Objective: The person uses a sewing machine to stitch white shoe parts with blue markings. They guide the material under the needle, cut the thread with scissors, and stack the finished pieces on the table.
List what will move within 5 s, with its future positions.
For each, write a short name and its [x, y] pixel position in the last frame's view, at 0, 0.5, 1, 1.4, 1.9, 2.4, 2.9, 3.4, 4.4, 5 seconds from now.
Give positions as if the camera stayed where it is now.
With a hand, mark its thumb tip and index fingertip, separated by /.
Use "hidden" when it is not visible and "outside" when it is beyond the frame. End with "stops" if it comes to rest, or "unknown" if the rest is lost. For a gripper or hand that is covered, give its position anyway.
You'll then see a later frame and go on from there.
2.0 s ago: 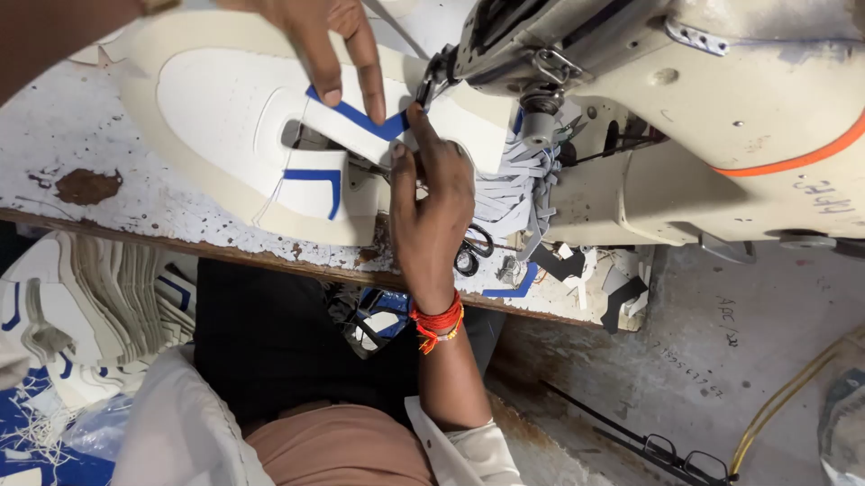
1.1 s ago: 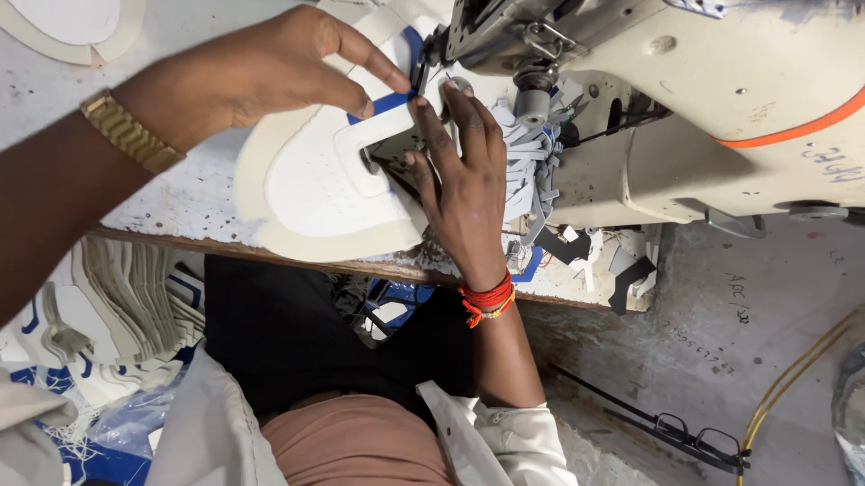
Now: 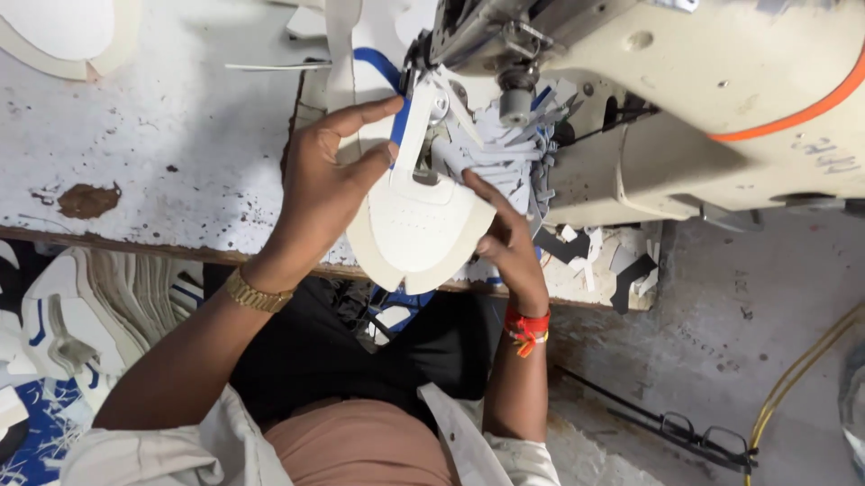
white shoe upper with blue stripes: [419, 189] [420, 190] [434, 178] [432, 178] [429, 177] [428, 173] [432, 160] [437, 128] [448, 113] [440, 110]
black scissors: [461, 216] [461, 216] [461, 216] [461, 216] [461, 216] [461, 216] [461, 216] [461, 216] [461, 216] [437, 217]
left hand: [392, 151]/[399, 103] [397, 148]/[404, 110] [403, 158]/[407, 117] [402, 161]/[405, 116] [399, 159]/[402, 116] [396, 157]/[403, 113] [403, 136]/[409, 102] [413, 98]/[400, 86] [409, 89]/[414, 29] [349, 102]/[323, 77]
right hand: [470, 236]/[469, 175] [473, 221]/[463, 204] [520, 186]/[524, 171] [483, 187]/[542, 139] [474, 185]/[487, 157] [453, 199]/[464, 177] [453, 186]/[468, 167] [464, 148]/[478, 130] outside [479, 256]/[477, 219]

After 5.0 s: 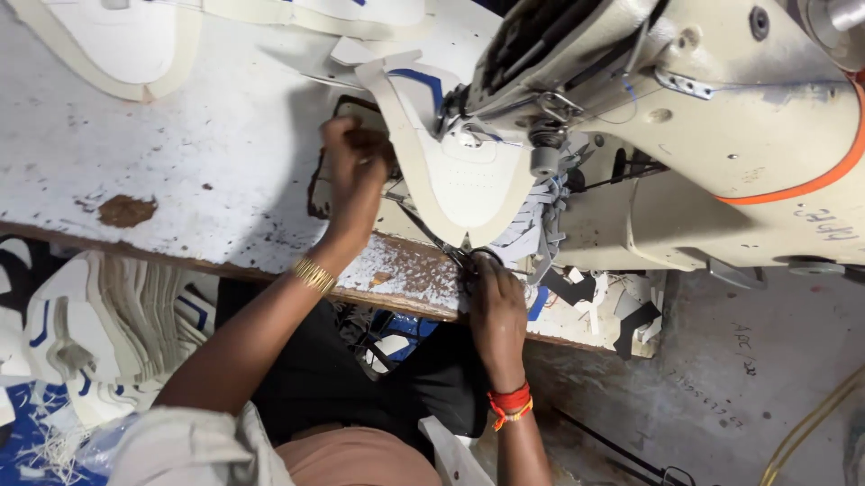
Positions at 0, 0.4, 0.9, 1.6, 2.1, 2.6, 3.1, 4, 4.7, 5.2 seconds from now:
white shoe upper with blue stripes: [459, 162] [459, 162] [459, 162] [459, 162] [459, 162] [459, 162] [442, 175] [452, 168] [452, 158] [459, 136]
white shoe upper with blue stripes: [354, 54] [330, 53] [342, 60] [346, 55] [335, 54] outside hidden hidden hidden hidden
black scissors: [453, 251] [441, 286] [388, 210] [382, 206] [385, 217] [436, 275] [454, 223] stops
left hand: [382, 139]/[360, 115] [385, 103]/[360, 68] [375, 122]/[339, 79] [376, 122]/[340, 76] [360, 96]/[324, 60] [343, 12]/outside [443, 147]/[440, 133] [442, 172]/[437, 131] [436, 165]/[431, 121] [448, 126]/[444, 86]
right hand: [489, 292]/[490, 256] [457, 317]/[459, 281] [398, 258]/[408, 205] [384, 243]/[399, 195] [390, 251]/[401, 205] [452, 316]/[455, 271] [483, 231]/[501, 182] [485, 189]/[479, 144] [476, 196]/[467, 164] [473, 179]/[481, 132]

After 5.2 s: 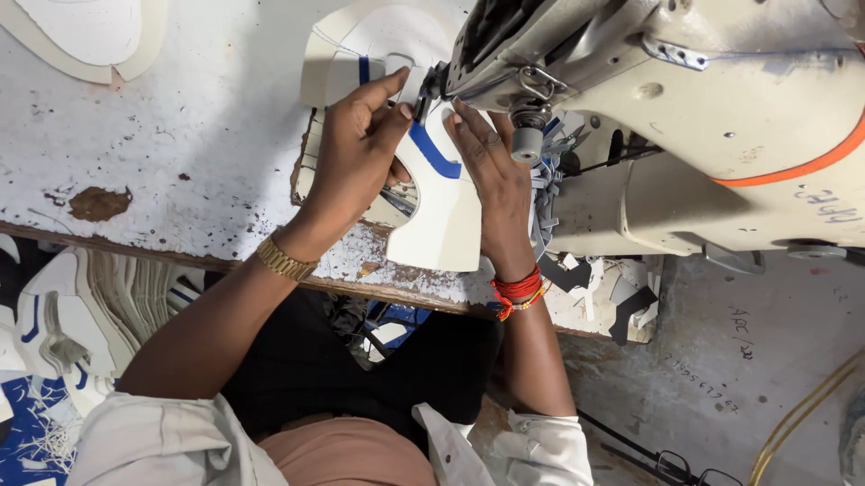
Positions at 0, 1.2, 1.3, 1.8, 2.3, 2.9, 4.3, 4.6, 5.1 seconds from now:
white shoe upper with blue stripes: [426, 121] [418, 126] [417, 123] [409, 122] [429, 92] [342, 60] stops
white shoe upper with blue stripes: [88, 27] [88, 27] [88, 27] [88, 27] [88, 27] [88, 27] [212, 282] [237, 267] [251, 253]
left hand: [411, 111]/[407, 67] [412, 151]/[393, 94] [412, 145]/[398, 87] [417, 113]/[421, 66] [436, 68]/[466, 35] [324, 8]/outside [153, 301]/[138, 273] [207, 279]/[232, 274] [236, 270]/[235, 253]
right hand: [443, 166]/[448, 116] [474, 195]/[462, 127] [473, 192]/[460, 127] [472, 179]/[464, 117] [457, 178]/[464, 120] [431, 237]/[442, 187] [258, 263]/[257, 237] [287, 256]/[286, 232] [447, 268]/[444, 248]

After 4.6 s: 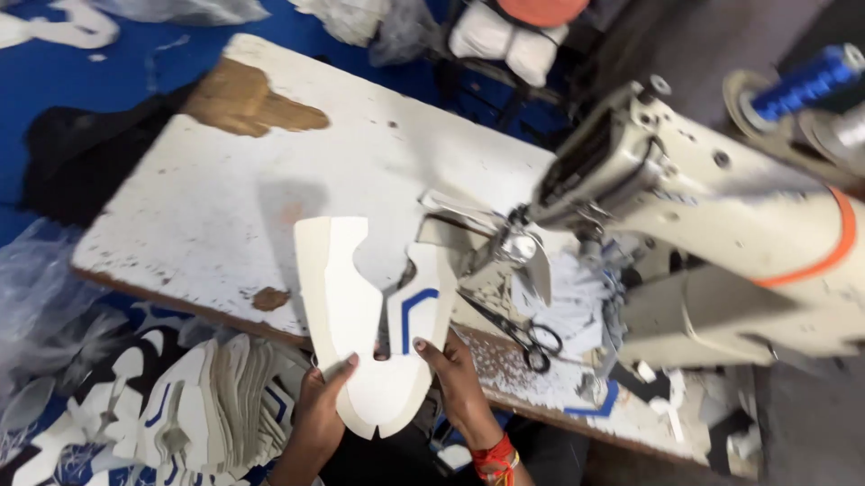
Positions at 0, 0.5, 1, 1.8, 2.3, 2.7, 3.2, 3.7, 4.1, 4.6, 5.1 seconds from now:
white shoe upper with blue stripes: [378, 348] [401, 338] [409, 331] [404, 335] [399, 344] [391, 347] [376, 335] [374, 349] [374, 351] [372, 353] [382, 350]
blue angled strip: hidden hidden hidden hidden hidden [614, 258] [423, 323] [363, 306] [363, 304] [360, 306] [374, 308]
left hand: [353, 357]/[365, 357] [376, 351]/[374, 338] [382, 347]/[376, 329] [376, 343]/[370, 328] [371, 348]/[366, 332] [361, 346]/[362, 332] [356, 342]/[351, 330] [357, 340]/[350, 329] [360, 340]/[351, 327] [363, 343]/[350, 327] [371, 356]/[357, 332]
right hand: [419, 341]/[414, 324] [543, 365]/[538, 348] [601, 328]/[606, 319] [546, 280]/[545, 273] [543, 279]/[550, 253] [604, 298]/[605, 283] [441, 344]/[436, 333] [371, 311]/[363, 302] [370, 310]/[361, 301] [369, 311]/[360, 302] [377, 310]/[390, 264]

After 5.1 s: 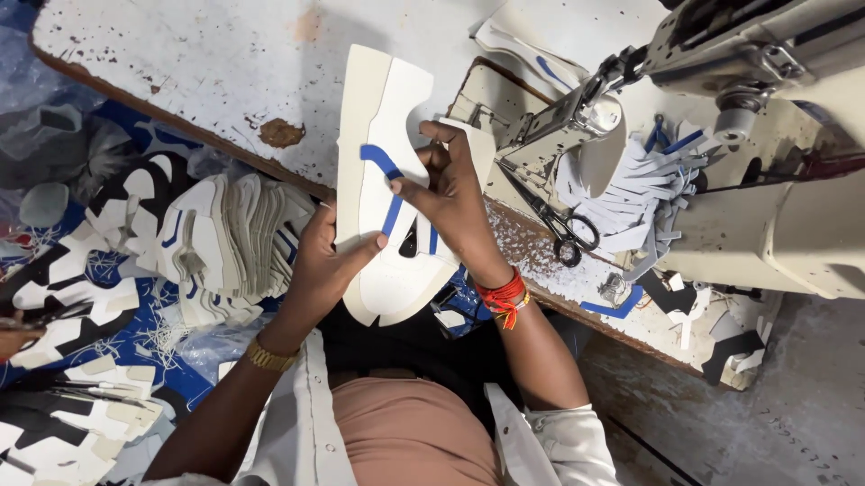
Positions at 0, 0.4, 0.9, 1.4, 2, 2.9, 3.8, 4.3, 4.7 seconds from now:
white shoe upper with blue stripes: [399, 236] [399, 235] [404, 241] [411, 243] [415, 245] [420, 244] [458, 185] [450, 133] [449, 96]
blue angled strip: [395, 182] [403, 181] [407, 184] [415, 180] [424, 179] [431, 179] [517, 176] [516, 141] [516, 118]
left hand: [384, 237]/[371, 206] [386, 239]/[373, 205] [389, 238]/[356, 172] [396, 236]/[406, 217] [400, 231]/[414, 216] [410, 234]/[421, 218] [478, 170]/[504, 170] [490, 121]/[499, 128] [482, 89]/[496, 104]
right hand: [398, 185]/[421, 130] [401, 185]/[421, 144] [405, 187]/[399, 158] [418, 183]/[408, 153] [424, 185]/[417, 148] [431, 191]/[424, 152] [530, 193]/[557, 161] [529, 159]/[559, 132] [530, 137]/[564, 111]

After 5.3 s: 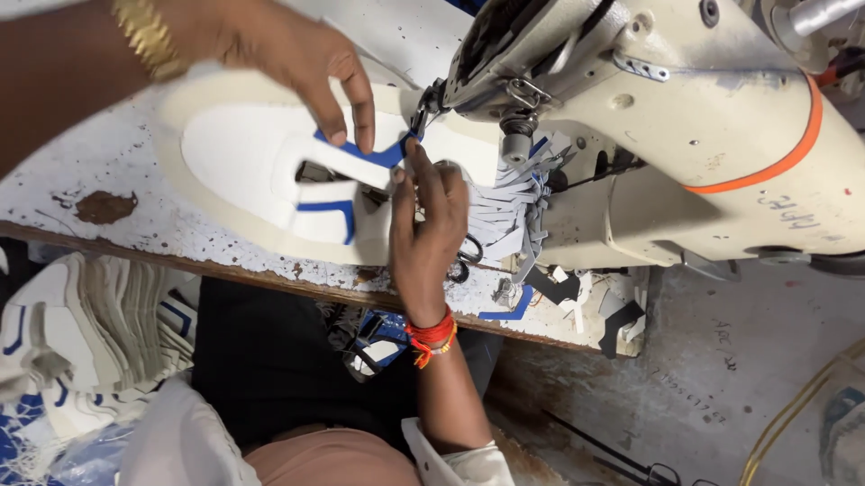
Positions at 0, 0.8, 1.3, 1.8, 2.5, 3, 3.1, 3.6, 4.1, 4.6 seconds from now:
white shoe upper with blue stripes: [311, 169] [368, 196] [385, 199] [400, 214] [428, 228] [434, 228] [432, 221] [446, 213] [438, 218] [435, 215]
blue angled strip: [381, 157] [417, 149] [418, 136] [417, 137] [421, 146] [421, 152] [419, 145] [428, 153] [422, 152] [422, 147]
left hand: [328, 152]/[357, 152] [381, 168]/[402, 154] [385, 166]/[405, 147] [396, 174]/[408, 154] [413, 190]/[423, 165] [414, 192]/[423, 161] [413, 191]/[422, 160] [422, 202]/[429, 163] [412, 199]/[419, 161] [411, 198]/[419, 160]
right hand: [403, 175]/[419, 140] [410, 200]/[434, 144] [417, 199]/[427, 143] [440, 196]/[427, 145] [495, 216]/[492, 166] [481, 260]/[475, 240] [518, 247]/[507, 220] [524, 220]/[537, 197] [462, 231]/[473, 208] [459, 229]/[469, 207]

